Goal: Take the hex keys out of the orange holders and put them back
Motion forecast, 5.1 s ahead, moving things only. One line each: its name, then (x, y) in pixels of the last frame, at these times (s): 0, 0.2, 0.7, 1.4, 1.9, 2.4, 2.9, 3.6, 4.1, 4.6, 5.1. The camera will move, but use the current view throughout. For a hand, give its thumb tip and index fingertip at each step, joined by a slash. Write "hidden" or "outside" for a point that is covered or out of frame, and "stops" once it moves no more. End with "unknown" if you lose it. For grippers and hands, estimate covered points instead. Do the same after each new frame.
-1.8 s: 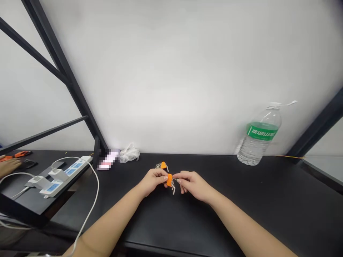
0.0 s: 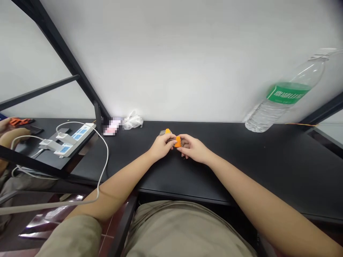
orange holder with hex keys: (178, 142) (178, 141) (168, 134) (174, 141) (176, 142) (178, 151) (179, 150) stops
small thin hex key: hidden (178, 158) (175, 156) (179, 136) (181, 138) (184, 144) stops
left hand: (176, 141)/(178, 139) (178, 146)/(180, 135) (170, 141)/(170, 128) (174, 145)/(179, 135) (174, 144)/(181, 137) (177, 151)/(182, 145) (178, 156)/(183, 145) (179, 154)/(184, 143) (178, 153)/(184, 142) (180, 155)/(185, 144) (181, 155)/(184, 143)
right hand: (178, 148)/(176, 138) (178, 146)/(177, 137) (183, 158)/(183, 158) (184, 142)/(184, 142) (187, 143)/(187, 145) (189, 148)/(189, 150) (190, 146)/(188, 148) stops

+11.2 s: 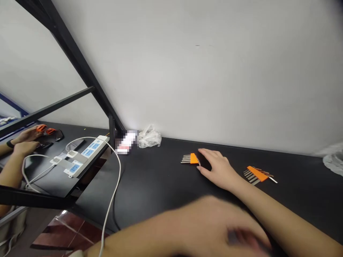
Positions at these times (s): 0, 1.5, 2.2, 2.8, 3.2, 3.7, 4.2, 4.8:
orange hex key holder: (194, 158) (194, 158) (203, 165) (204, 163) (195, 157) (205, 169) (204, 170) (206, 173)
bunch of silver hex keys: (187, 158) (191, 157) (201, 163) (210, 160) (217, 153) (212, 154) stops
large silver hex key: (189, 163) (203, 160) (209, 165) (211, 163) (210, 158) stops
left hand: outside/(270, 243) (198, 165)/(195, 158) (209, 172)/(204, 164) (209, 171)/(204, 164) (200, 163)/(195, 157) (208, 178)/(209, 164) (206, 178)/(208, 165) (208, 181)/(209, 167)
right hand: (203, 167)/(199, 152) (212, 160)/(208, 155) (211, 168)/(202, 153) (215, 160)/(206, 158) (222, 154)/(214, 152) (218, 155)/(213, 151) (222, 158)/(218, 150) (221, 155)/(216, 149)

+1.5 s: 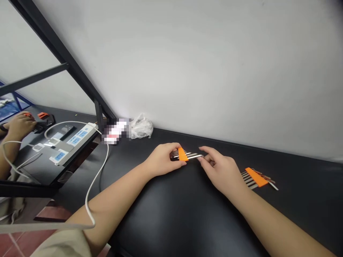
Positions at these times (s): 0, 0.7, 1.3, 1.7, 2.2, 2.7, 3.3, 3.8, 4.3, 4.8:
orange hex key holder: (182, 155) (190, 164) (192, 162) (183, 153) (193, 169) (192, 169) (193, 173) (194, 175) (195, 174) (196, 171)
bunch of silver hex keys: (180, 153) (189, 161) (201, 158) (210, 150) (205, 150) (204, 150) (203, 149) (203, 152) (202, 156) (200, 152)
large silver hex key: (193, 157) (197, 166) (201, 162) (199, 157) stops
left hand: (185, 163)/(183, 155) (194, 174)/(191, 164) (196, 172)/(191, 163) (187, 161)/(183, 155) (194, 179)/(197, 163) (192, 179)/(196, 165) (193, 183)/(197, 167) (194, 185)/(198, 170) (196, 183)/(198, 168) (197, 182)/(201, 165)
right hand: (202, 158)/(199, 152) (199, 168)/(191, 151) (205, 159)/(196, 156) (216, 152)/(206, 149) (211, 152)/(206, 146) (214, 157)/(212, 147) (215, 153)/(210, 145) (214, 155)/(208, 153) (208, 154)/(207, 144) (202, 157)/(201, 152)

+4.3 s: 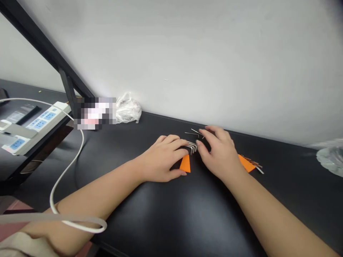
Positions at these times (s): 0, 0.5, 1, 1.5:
orange hex key holder: (185, 164) (186, 161) (186, 159) (185, 157)
right hand: (200, 142)/(199, 131) (194, 145)/(192, 140) (205, 143)/(196, 139) (208, 146)/(197, 142)

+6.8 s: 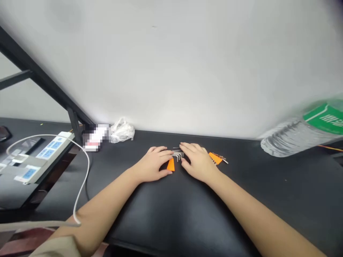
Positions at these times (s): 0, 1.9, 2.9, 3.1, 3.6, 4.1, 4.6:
orange hex key holder: (171, 165) (175, 163) (171, 156) (169, 152) (163, 142) (166, 148) (165, 150)
left hand: (173, 173)/(178, 158) (174, 170)/(177, 157) (171, 162)/(173, 152) (169, 158)/(170, 148) (164, 147)/(162, 138) (166, 154)/(166, 144) (165, 157)/(165, 147)
right hand: (185, 158)/(180, 146) (189, 154)/(183, 147) (180, 157)/(176, 152) (182, 155)/(176, 152) (185, 153)/(183, 153) (187, 161)/(186, 163) (185, 155)/(181, 156)

